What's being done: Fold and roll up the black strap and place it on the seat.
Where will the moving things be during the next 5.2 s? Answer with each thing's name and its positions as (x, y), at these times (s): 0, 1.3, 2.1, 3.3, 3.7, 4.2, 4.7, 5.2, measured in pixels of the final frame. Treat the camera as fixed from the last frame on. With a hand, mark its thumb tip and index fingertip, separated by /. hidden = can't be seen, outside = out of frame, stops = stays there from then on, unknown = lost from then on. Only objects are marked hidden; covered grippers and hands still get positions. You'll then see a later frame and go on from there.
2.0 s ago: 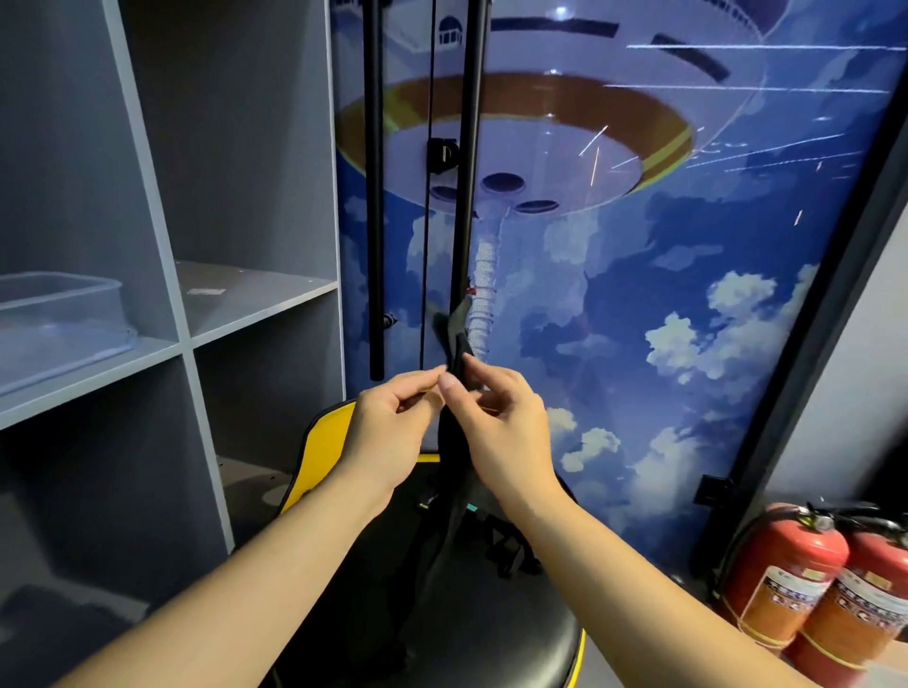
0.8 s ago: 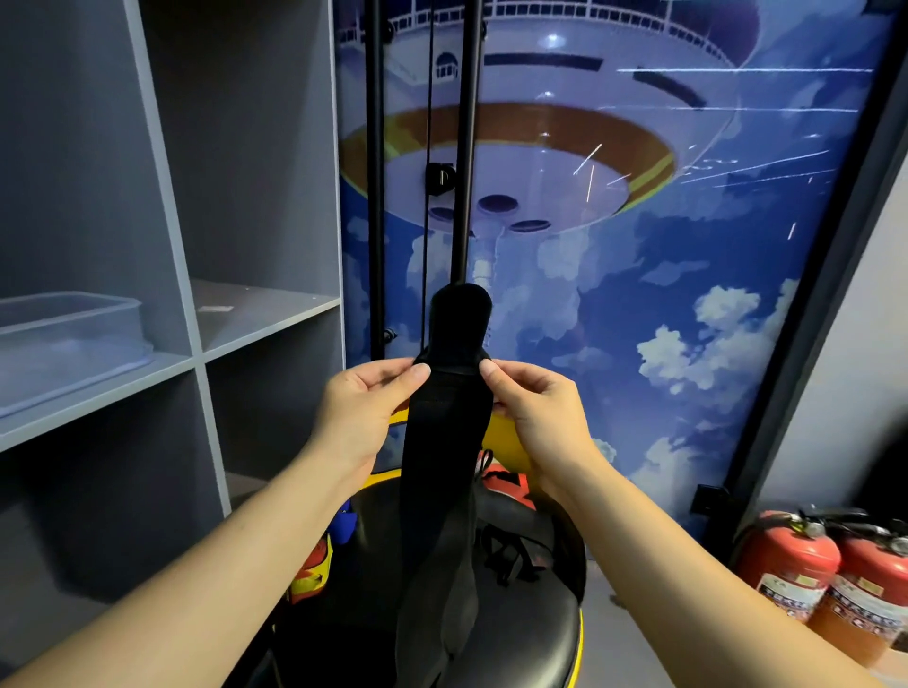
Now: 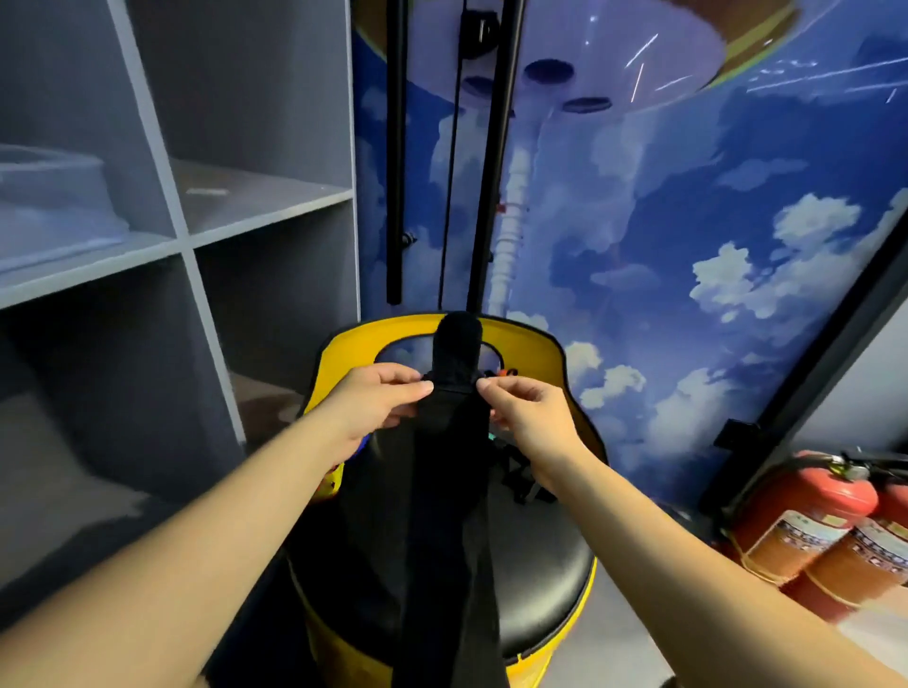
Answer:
black wrist strap with yellow lettering: (450, 518) (423, 496) (418, 509) (425, 503) (425, 502) (425, 516) (425, 509) (424, 500)
left hand: (430, 386)/(426, 381) (400, 411)/(400, 402) (390, 549)/(374, 539) (405, 500)/(394, 474) (411, 502)/(394, 479) (417, 590)/(400, 565) (432, 625)/(418, 596) (417, 582)/(429, 575)
right hand: (478, 382)/(476, 393) (441, 418)/(435, 405) (469, 566)/(466, 557) (452, 506)/(454, 476) (453, 507)/(449, 486) (456, 588)/(453, 566) (451, 621)/(450, 589) (449, 580)/(444, 576)

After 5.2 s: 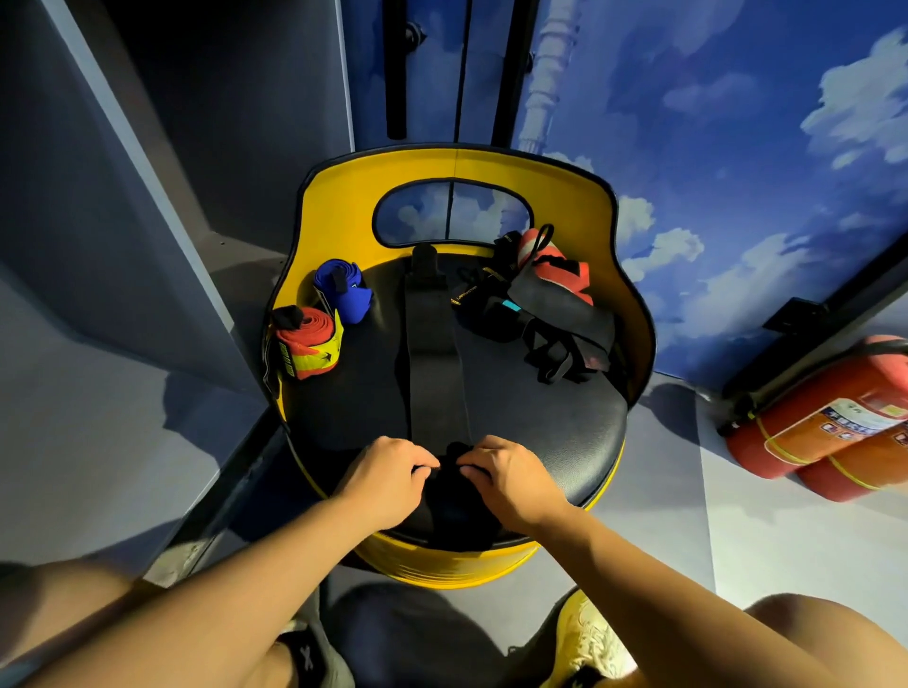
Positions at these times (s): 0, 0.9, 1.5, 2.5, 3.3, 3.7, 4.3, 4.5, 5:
black wrist strap with yellow lettering: (436, 376) (435, 368) (434, 361) (434, 358) (430, 357) (436, 366) (434, 360) (435, 364) (436, 372)
left hand: (428, 462)/(440, 455) (430, 469)/(431, 455) (431, 452)/(423, 441) (420, 443)/(415, 420) (420, 418)/(415, 418) (416, 432)/(411, 417) (414, 405)/(414, 404) (421, 437)/(416, 406) (416, 416)/(409, 403)
right hand: (463, 461)/(457, 455) (464, 465)/(463, 452) (458, 450)/(462, 437) (464, 445)/(467, 421) (458, 426)/(465, 421) (462, 437)/(466, 426) (456, 408)/(466, 408) (463, 435)/(463, 408) (465, 420)/(467, 403)

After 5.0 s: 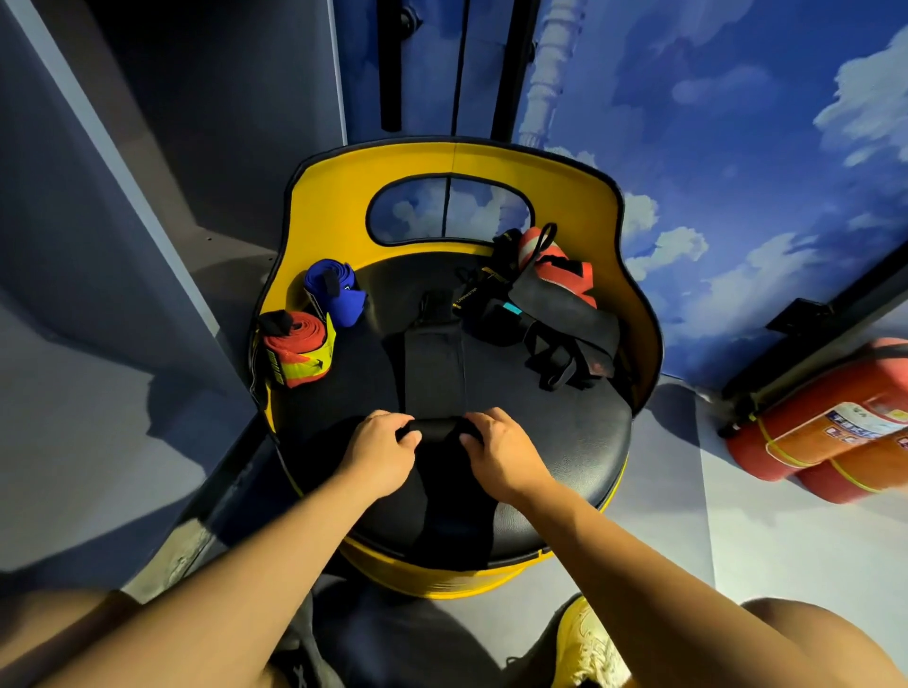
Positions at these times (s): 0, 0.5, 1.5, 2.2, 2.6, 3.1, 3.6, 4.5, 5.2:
black wrist strap with yellow lettering: (434, 380) (433, 372) (438, 379) (435, 372) (442, 390) (439, 373) (448, 396) (447, 398) (459, 348)
left hand: (413, 427)/(406, 412) (415, 424)/(411, 402) (414, 438)/(403, 417) (419, 407)/(403, 398) (414, 422)/(406, 414) (425, 399)/(414, 402) (421, 414)/(419, 424) (436, 409)/(418, 404) (440, 348)/(432, 336)
right hand: (465, 432)/(466, 412) (467, 425)/(474, 410) (461, 445)/(470, 418) (459, 400)/(469, 405) (464, 427)/(473, 421) (461, 393)/(472, 409) (462, 424)/(472, 426) (464, 415)/(474, 412) (475, 355)/(488, 345)

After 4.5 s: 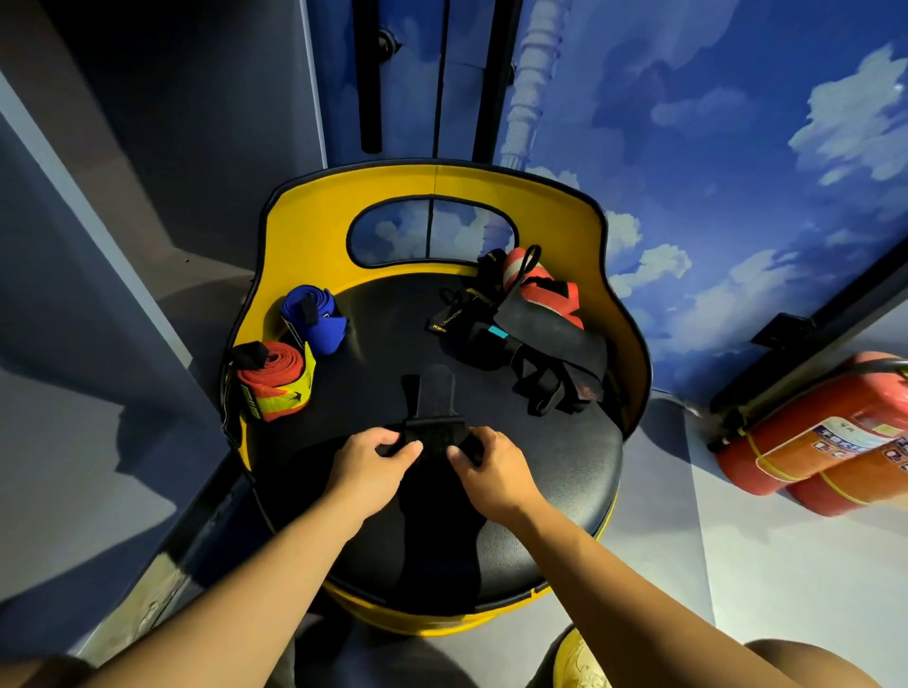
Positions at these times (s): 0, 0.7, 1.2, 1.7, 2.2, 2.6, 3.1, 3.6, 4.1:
black wrist strap with yellow lettering: (433, 428) (443, 379) (455, 344) (470, 357) (469, 353) (470, 326) (445, 311) (432, 291) (436, 290)
left hand: (420, 441)/(402, 435) (423, 380)/(415, 366) (442, 364)/(435, 315) (452, 394)/(464, 340) (450, 395)/(452, 342) (447, 368)/(437, 331) (430, 343)/(414, 315) (419, 304)/(393, 285) (401, 305)/(400, 291)
right hand: (450, 446)/(460, 442) (459, 387)/(473, 374) (482, 368)/(483, 320) (496, 300)/(488, 320) (505, 288)/(511, 285) (511, 272)/(506, 268) (503, 267)/(499, 257) (483, 307)/(476, 297) (469, 333)/(498, 329)

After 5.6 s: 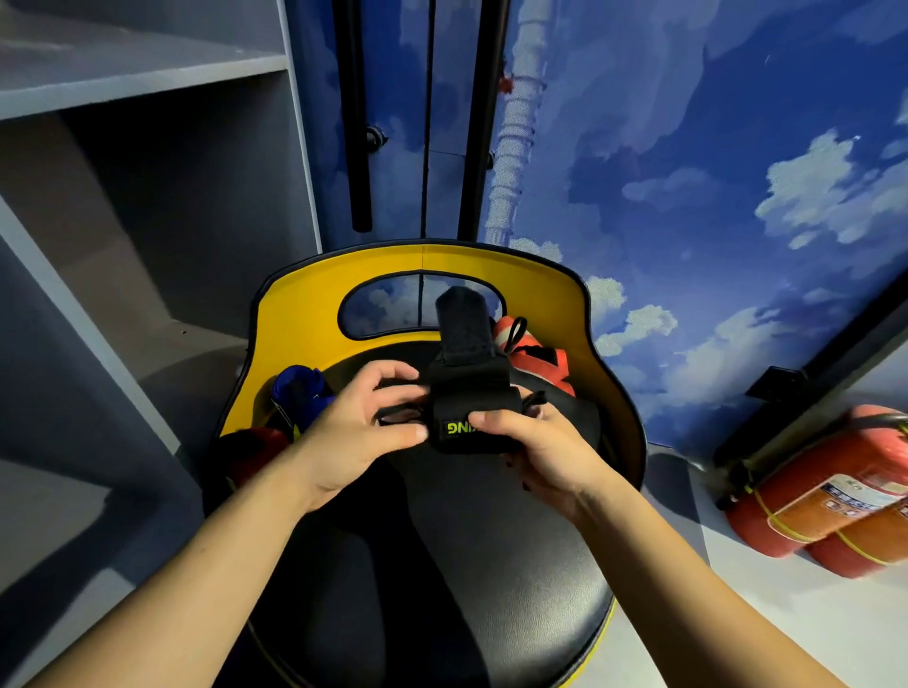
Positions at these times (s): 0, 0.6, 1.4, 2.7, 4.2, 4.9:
black wrist strap with yellow lettering: (470, 404) (461, 404) (410, 404) (457, 389) (445, 452) (443, 483)
left hand: (430, 439)/(423, 382) (443, 424)/(436, 386) (399, 397)/(390, 378) (414, 381)/(428, 379) (436, 484)/(430, 447) (434, 508)/(418, 474)
right hand: (472, 422)/(457, 397) (476, 379)/(481, 354) (442, 420)/(434, 410) (456, 410)/(478, 352) (443, 491)/(461, 442) (449, 515)/(461, 479)

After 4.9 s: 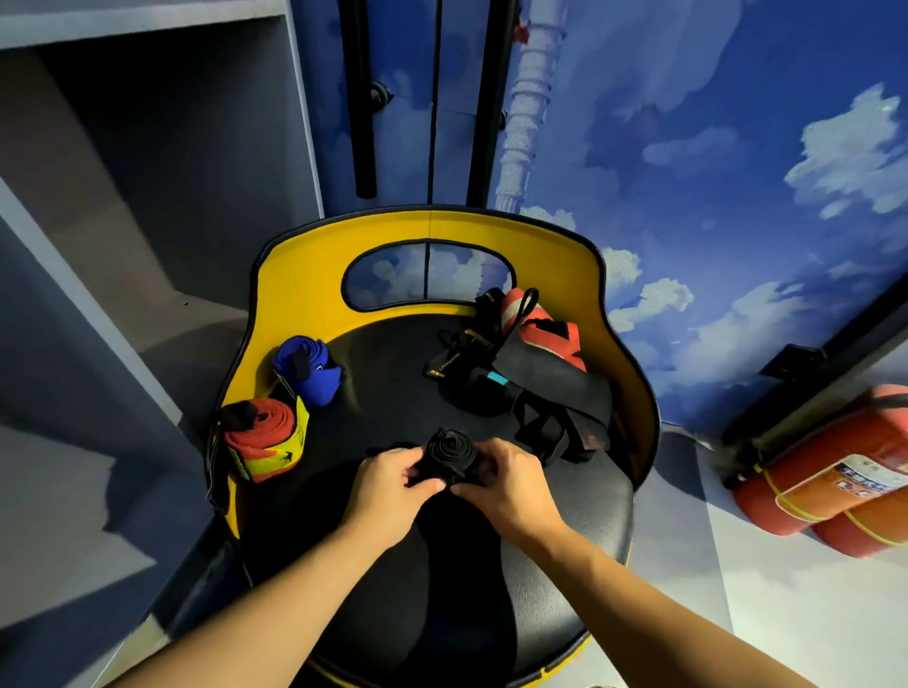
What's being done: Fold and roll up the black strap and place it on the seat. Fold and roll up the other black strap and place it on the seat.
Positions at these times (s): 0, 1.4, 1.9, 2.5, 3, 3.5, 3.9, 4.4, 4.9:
black wrist strap with yellow lettering: (450, 457) (345, 396) (333, 395) (333, 395) (333, 395) (333, 395) (333, 395) hidden hidden
black wrist strap with thumb loop: (553, 380) (553, 380) (553, 380) (553, 380) (522, 352) (551, 312) (555, 289) (527, 352) (527, 368)
red and white strap: (543, 332) (543, 332) (543, 332) (543, 332) (543, 332) (543, 332) (497, 302) (495, 267) (417, 293)
left hand: (440, 482)/(424, 448) (336, 410)/(327, 394) (411, 405)/(411, 390) (511, 405)/(512, 393) (493, 346)/(483, 340) (492, 284)/(492, 283) (494, 334)/(508, 368) (512, 314)/(506, 296) (510, 345)/(506, 317)
right hand: (455, 489)/(468, 454) (356, 422)/(370, 381) (435, 416)/(444, 383) (553, 418)/(556, 405) (546, 373)/(545, 345) (566, 305)/(581, 307) (589, 247)/(582, 242) (582, 369)/(562, 356) (549, 296)/(534, 321)

